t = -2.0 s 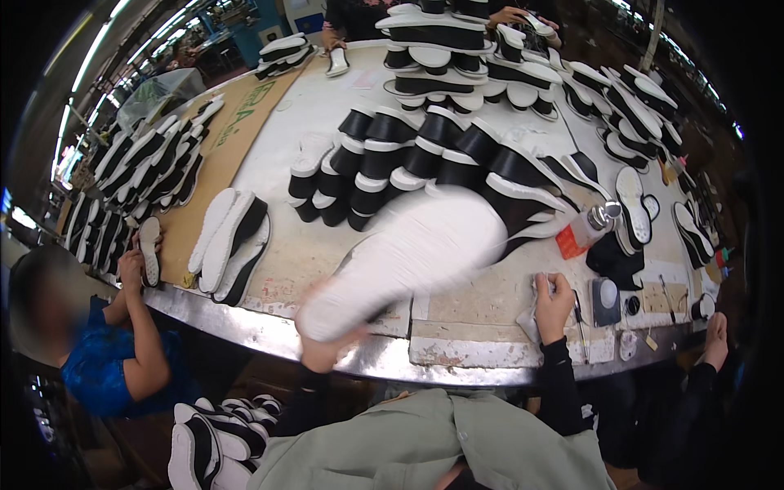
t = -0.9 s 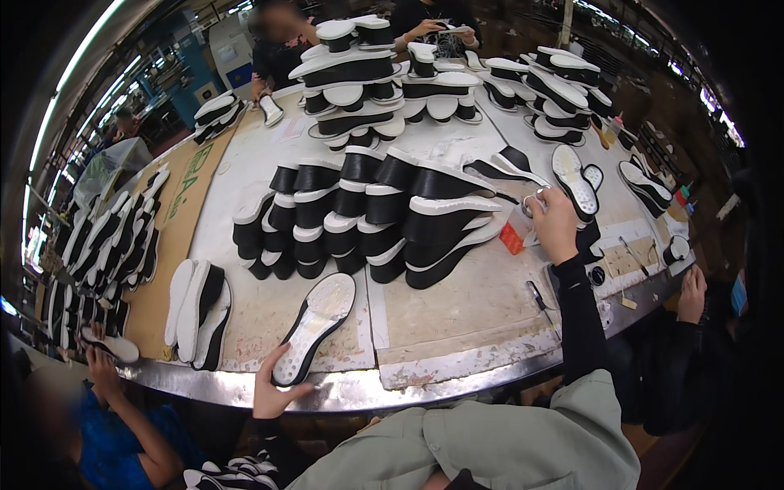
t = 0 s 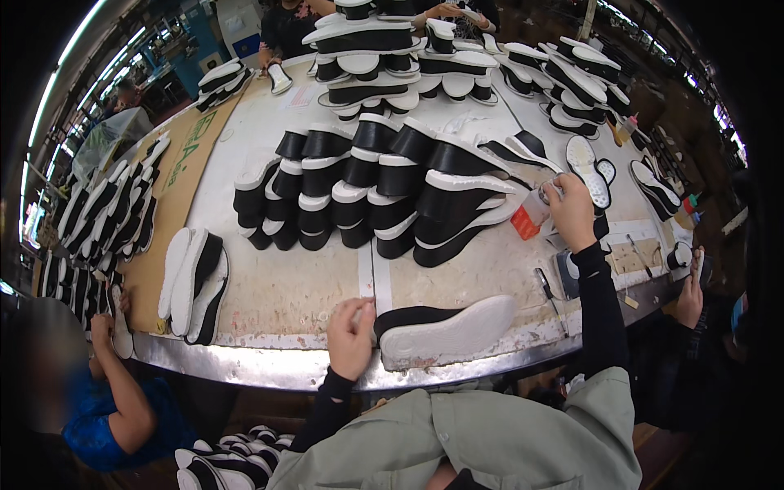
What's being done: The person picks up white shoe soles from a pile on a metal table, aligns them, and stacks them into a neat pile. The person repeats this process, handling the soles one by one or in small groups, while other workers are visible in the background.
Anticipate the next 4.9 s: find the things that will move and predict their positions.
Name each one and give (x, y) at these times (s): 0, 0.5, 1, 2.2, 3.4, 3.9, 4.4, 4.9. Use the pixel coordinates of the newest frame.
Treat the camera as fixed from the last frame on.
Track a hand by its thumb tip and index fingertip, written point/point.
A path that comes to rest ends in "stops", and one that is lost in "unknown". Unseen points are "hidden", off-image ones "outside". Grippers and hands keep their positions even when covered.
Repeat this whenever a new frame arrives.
black and white wedge sole: (443, 331) (448, 315) (453, 316) (444, 313) (449, 308) (455, 302) (453, 304) (449, 304)
small white wiping cloth: (551, 192) (432, 310) (394, 324) (491, 280) (502, 287) (478, 314) (475, 322) (489, 271)
left hand: (369, 309)/(367, 300) (421, 341)/(417, 299) (419, 339)/(417, 303) (428, 347)/(413, 312) (428, 347)/(413, 313) (436, 341)/(419, 310) stops
right hand: (547, 186)/(556, 185) (429, 318)/(429, 308) (402, 336)/(395, 325) (485, 265)/(493, 269) (495, 279)/(503, 288) (472, 309)/(481, 312) (474, 316)/(483, 319) (486, 265)/(494, 268)

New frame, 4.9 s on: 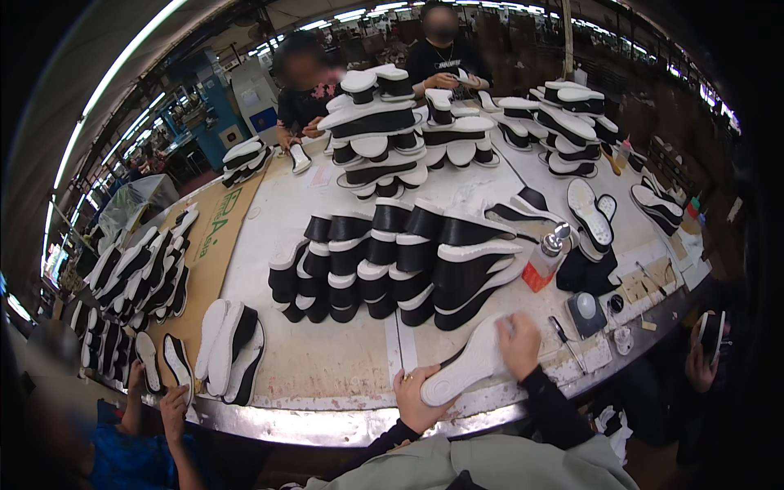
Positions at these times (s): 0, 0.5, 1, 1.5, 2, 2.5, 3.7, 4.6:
black and white wedge sole: (469, 361) (469, 360) (441, 362) (279, 236) (287, 246) stops
small white wiping cloth: (506, 326) (516, 313) (509, 323) (510, 349) (514, 344) (508, 326) stops
left hand: (458, 396)/(438, 370) (455, 396)/(436, 370) (428, 397)/(406, 372) (286, 236)/(258, 233) (309, 272)/(276, 253) (340, 399)/(317, 393) (345, 393)/(319, 396) (349, 402)/(330, 398)
right hand: (501, 321)/(508, 323) (511, 308)/(518, 312) (503, 310)/(512, 313) (501, 308)/(510, 309) (505, 302)/(514, 303) (501, 325)/(506, 312) (402, 338)/(402, 334) (412, 343)/(417, 340)

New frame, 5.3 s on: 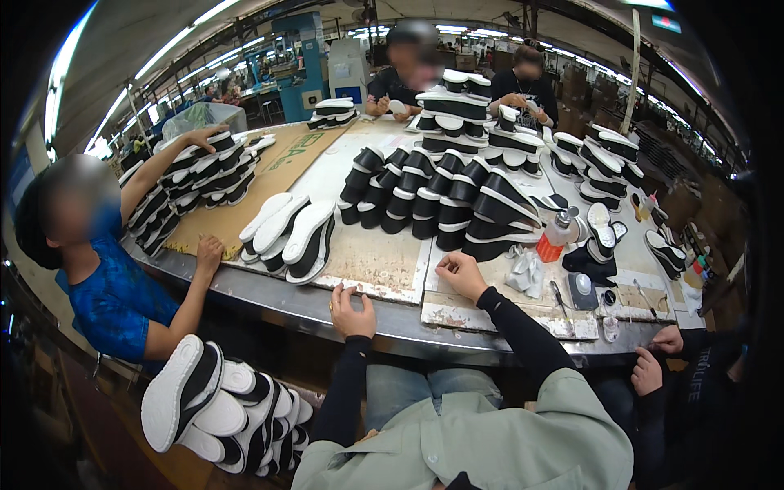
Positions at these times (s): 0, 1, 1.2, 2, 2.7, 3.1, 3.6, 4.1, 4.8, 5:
black and white wedge sole: (508, 196) (497, 214) (487, 212) (492, 214) (549, 158) (558, 144) (398, 241) (383, 264) (343, 287) (294, 268)
black and white wedge sole: (499, 214) (499, 214) (499, 214) (499, 214) (504, 208) (499, 186) (368, 310) (368, 310) (370, 301) (323, 262)
left hand: (362, 296)/(353, 289) (256, 323)/(393, 167) (338, 296)/(472, 207) (511, 269)/(485, 143) (491, 216)/(483, 187) (487, 207)/(472, 190) (310, 318)/(339, 323) (318, 312)/(341, 313) (331, 313)/(327, 307) (328, 311)/(300, 306)
right hand: (437, 269)/(441, 267) (489, 178)/(507, 172) (478, 180)/(496, 177) (476, 179)/(492, 182) (574, 152)/(565, 151) (612, 178)/(588, 155) (419, 241)/(397, 239) (421, 274)/(401, 250) (403, 269)/(395, 230) (349, 294)/(335, 267)

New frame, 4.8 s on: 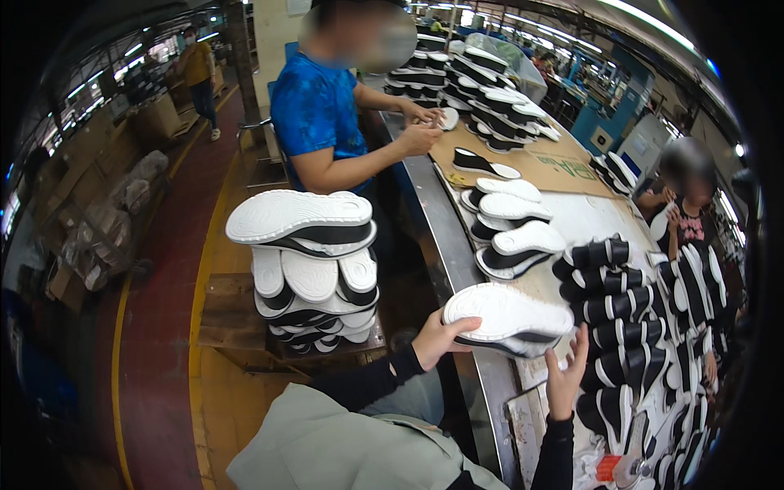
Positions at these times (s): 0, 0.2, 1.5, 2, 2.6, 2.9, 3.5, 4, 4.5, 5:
black and white wedge sole: (508, 316) (510, 270) (314, 181) (300, 197) (296, 191) (295, 192) (296, 189) (299, 183) stops
black and white wedge sole: (505, 344) (526, 287) (278, 206) (261, 222) (256, 219) (255, 219) (255, 214) hidden hidden hidden
pair of black and white wedge soles: (301, 223) (301, 223) (306, 246) (303, 247) (301, 239) (298, 236) (296, 232) (298, 224) stops
left hand: (477, 320)/(477, 308) (485, 324)/(469, 290) (275, 275)/(241, 234) (269, 259)/(237, 224) (272, 275)/(262, 243) (264, 259)/(259, 229) (274, 261)/(250, 223) (285, 270)/(247, 212) (526, 366)/(551, 329) (580, 419)/(602, 379)
right hand: (547, 354)/(578, 324) (511, 332)/(524, 298) (346, 164)/(337, 166) (329, 175)/(321, 180) (339, 192)/(330, 178) (339, 195)/(329, 177) (342, 192)/(342, 166) (378, 237)/(381, 197) (589, 367)/(615, 328) (626, 392)/(632, 392)

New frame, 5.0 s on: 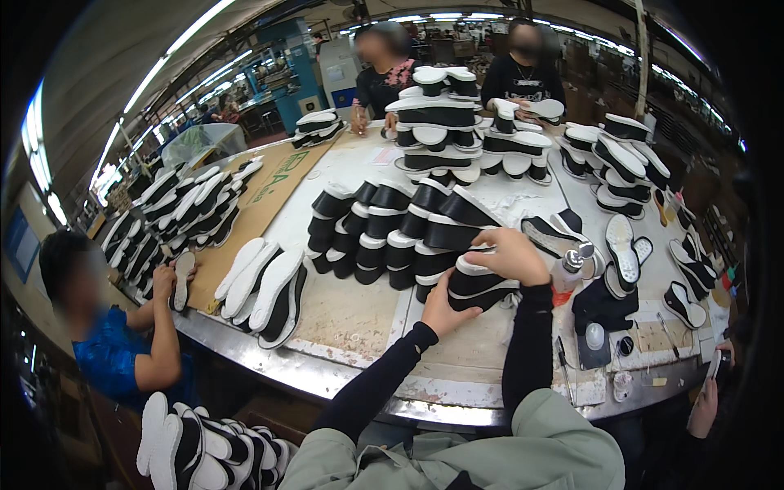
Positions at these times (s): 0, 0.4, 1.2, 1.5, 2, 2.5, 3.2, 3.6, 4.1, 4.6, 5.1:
black and white wedge sole: (488, 269) (461, 287) (332, 328) (334, 332) (312, 368) (246, 433) outside (200, 485) (190, 473) (192, 470) (193, 462)
black and white wedge sole: (479, 296) (462, 312) (317, 376) (316, 382) (320, 399) (263, 453) outside outside outside outside outside
left hand: (478, 310)/(452, 269) (461, 322)/(441, 287) (271, 390)/(304, 386) (283, 383)/(303, 381) (291, 379)/(301, 372) (237, 457)/(232, 441) (256, 480)/(237, 464) (207, 479)/(219, 459) (195, 488)/(231, 467) outside/(228, 472) (237, 470)/(253, 466)
right hand: (468, 260)/(480, 246) (446, 293)/(451, 270) (383, 347)/(358, 311) (371, 336)/(363, 311) (373, 350)/(349, 339) (309, 376)/(300, 356) (232, 478)/(213, 458) (202, 448)/(212, 435) (196, 431)/(200, 414) (212, 440)/(210, 418) (282, 356)/(273, 322)

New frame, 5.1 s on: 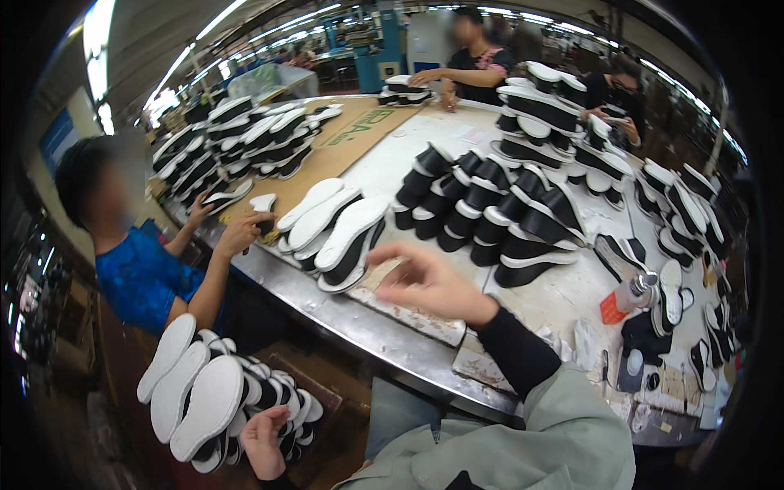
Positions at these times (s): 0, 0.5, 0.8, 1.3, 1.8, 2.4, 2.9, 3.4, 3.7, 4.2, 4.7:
black and white wedge sole: (560, 209) (563, 209) (561, 210) (613, 203) (417, 252) (376, 310) (142, 386) (152, 372) (148, 375) (153, 363) (174, 378)
black and white wedge sole: (545, 229) (545, 229) (539, 227) (560, 232) (401, 319) (406, 326) (171, 384) (178, 371) (172, 376) (177, 370) (203, 387)
left hand: (261, 414)/(278, 412) (526, 273)/(518, 229) (541, 241)/(527, 202) (544, 254)/(526, 224) (329, 313)/(370, 330) (344, 334)/(346, 325) (158, 402)/(162, 387) (161, 393)/(139, 397) (168, 391)/(136, 386) (166, 382)/(133, 383) (519, 242)/(509, 182)
right hand: (378, 299)/(370, 260) (571, 197)/(584, 193) (549, 195)/(556, 190) (622, 212)/(627, 196) (477, 274)/(450, 229) (431, 293)/(409, 248) (440, 275)/(421, 217) (499, 248)/(487, 188) (552, 217)/(550, 170) (554, 200)/(557, 190) (593, 192)/(595, 178)

